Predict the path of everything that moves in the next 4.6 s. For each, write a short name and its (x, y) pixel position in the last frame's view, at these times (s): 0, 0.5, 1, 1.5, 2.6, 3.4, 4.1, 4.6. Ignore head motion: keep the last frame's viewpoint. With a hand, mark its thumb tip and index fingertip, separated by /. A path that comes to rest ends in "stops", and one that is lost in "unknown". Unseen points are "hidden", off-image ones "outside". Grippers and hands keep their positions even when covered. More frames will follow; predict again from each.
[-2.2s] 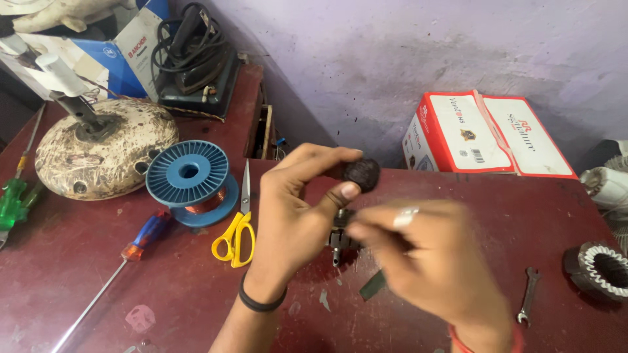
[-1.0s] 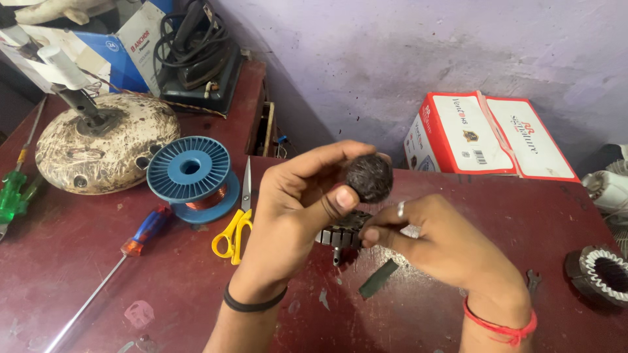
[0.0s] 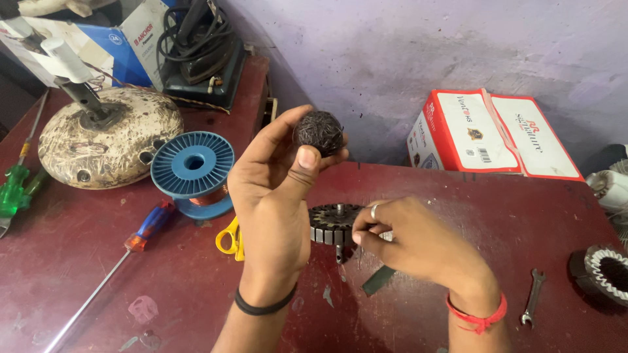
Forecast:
dark ball of wound wire: (319, 133) (268, 123) (250, 125) (268, 129) (251, 126) (281, 129) (295, 147) (291, 147)
left hand: (311, 143)/(307, 110) (260, 138)/(247, 104) (245, 138)/(234, 110) (261, 138)/(249, 110) (246, 137)/(234, 107) (283, 141)/(269, 117) (298, 151)/(288, 134) (293, 150)/(283, 135)
right hand: (360, 239)/(357, 229) (369, 195)/(370, 197) (382, 223)/(386, 216) (381, 261)/(380, 254) (392, 223)/(403, 240) (368, 258)/(364, 253) (347, 282)/(344, 279) (368, 203)/(354, 200)

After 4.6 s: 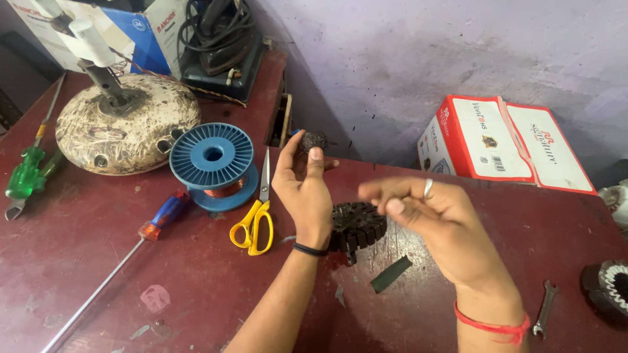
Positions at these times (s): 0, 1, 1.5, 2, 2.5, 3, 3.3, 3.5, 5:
right hand: (394, 205)/(379, 201) (376, 250)/(389, 249) (367, 231)/(362, 224) (388, 200)/(374, 204) (374, 240)/(388, 256) (378, 267)/(378, 261) (368, 280)/(365, 276) (365, 233)/(352, 222) (370, 222)/(368, 238)

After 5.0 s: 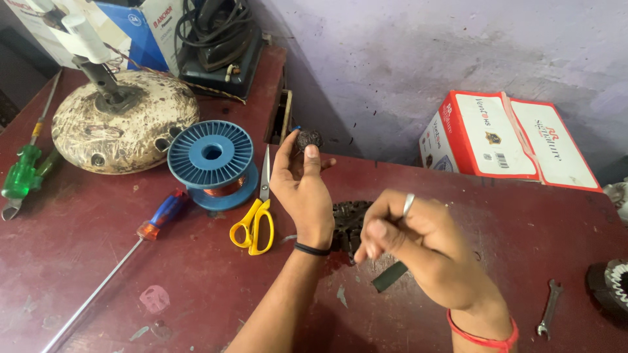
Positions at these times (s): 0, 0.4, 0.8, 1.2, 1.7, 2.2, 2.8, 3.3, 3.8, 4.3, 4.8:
right hand: (374, 222)/(371, 239) (392, 231)/(378, 246) (474, 243)/(475, 256) outside (483, 203)/(467, 236) (354, 281)/(370, 274) (365, 219)/(359, 222) (368, 201)/(368, 213) (390, 231)/(390, 239) (340, 291)/(346, 290) (383, 265)/(389, 267)

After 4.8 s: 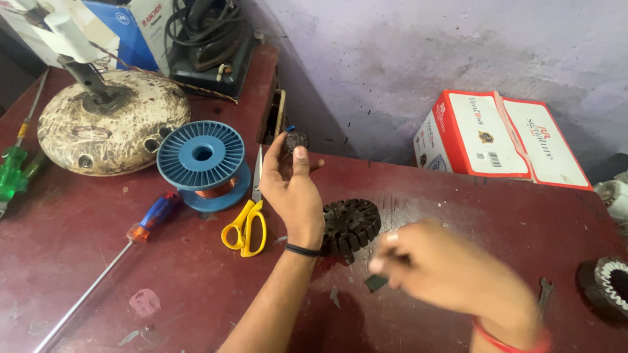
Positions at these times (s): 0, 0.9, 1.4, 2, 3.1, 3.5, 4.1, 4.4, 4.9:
dark ball of wound wire: (297, 143) (380, 154) (416, 197) (400, 180) (399, 172) (413, 189) (409, 198) (379, 164) (391, 164)
left hand: (299, 147)/(288, 133) (379, 165)/(375, 138) (412, 212)/(419, 175) (402, 197)/(402, 163) (400, 189)/(396, 154) (406, 204)/(404, 169) (401, 210)/(409, 174) (384, 181)/(383, 149) (390, 179)/(382, 145)
right hand: (375, 268)/(381, 269) (383, 191)/(378, 190) (436, 162)/(441, 156) (444, 186)/(447, 177) (402, 212)/(402, 205) (415, 182)/(405, 174) (426, 174)/(422, 165) (387, 209)/(387, 202) (398, 181)/(391, 184)

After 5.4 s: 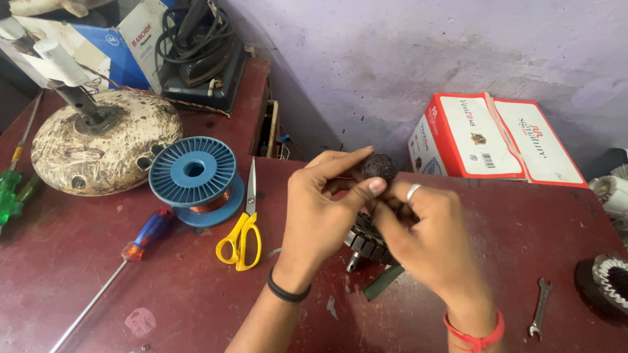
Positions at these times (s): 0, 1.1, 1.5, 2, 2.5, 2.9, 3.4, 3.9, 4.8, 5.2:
dark ball of wound wire: (378, 170) (384, 202) (371, 175) (357, 159) (363, 177) (309, 192) (309, 210) (316, 245) (324, 220) (321, 227)
black slotted fan stator with shaft: (369, 240) (369, 240) (338, 241) (333, 238) (322, 270) (295, 298) (364, 272) stops
left hand: (383, 184)/(375, 149) (368, 211)/(388, 176) (356, 185)/(369, 151) (351, 171)/(351, 140) (356, 189)/(351, 147) (310, 209)/(302, 176) (306, 215)/(310, 198) (313, 253)/(313, 228) (322, 222)/(329, 207) (321, 226)/(330, 213)
right hand: (377, 203)/(379, 208) (400, 190)/(391, 186) (368, 250)/(356, 235) (365, 274)/(359, 270) (363, 306)/(361, 298) (332, 315)/(329, 304) (329, 322)/(326, 308) (352, 270)/(346, 276) (374, 268)/(361, 262) (412, 248)/(402, 247)

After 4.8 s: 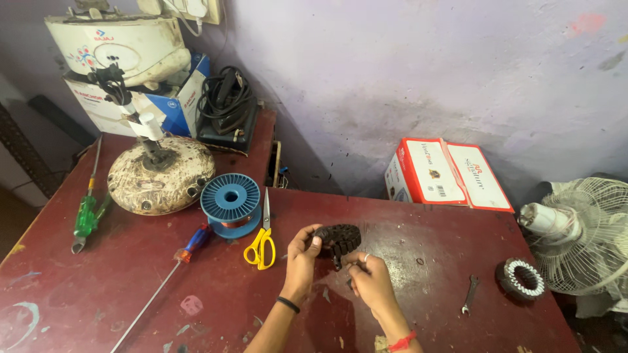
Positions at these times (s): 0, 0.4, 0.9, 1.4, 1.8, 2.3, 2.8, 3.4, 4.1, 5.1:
dark ball of wound wire: (320, 235) (318, 240) (321, 236) (320, 237) (325, 252) (326, 261) stops
left hand: (319, 237)/(323, 227) (319, 239)/(324, 231) (321, 237)/(326, 228) (317, 239)/(323, 228) (327, 257)/(327, 241) (327, 271)/(327, 253) stops
right hand: (350, 265)/(343, 262) (374, 254)/(368, 253) (358, 288)/(347, 273) (350, 257)/(344, 265) (349, 248)/(346, 249) (384, 250)/(383, 257) (368, 226)/(371, 234) (332, 282)/(344, 290) (475, 264)/(487, 258) (351, 243)/(343, 256)

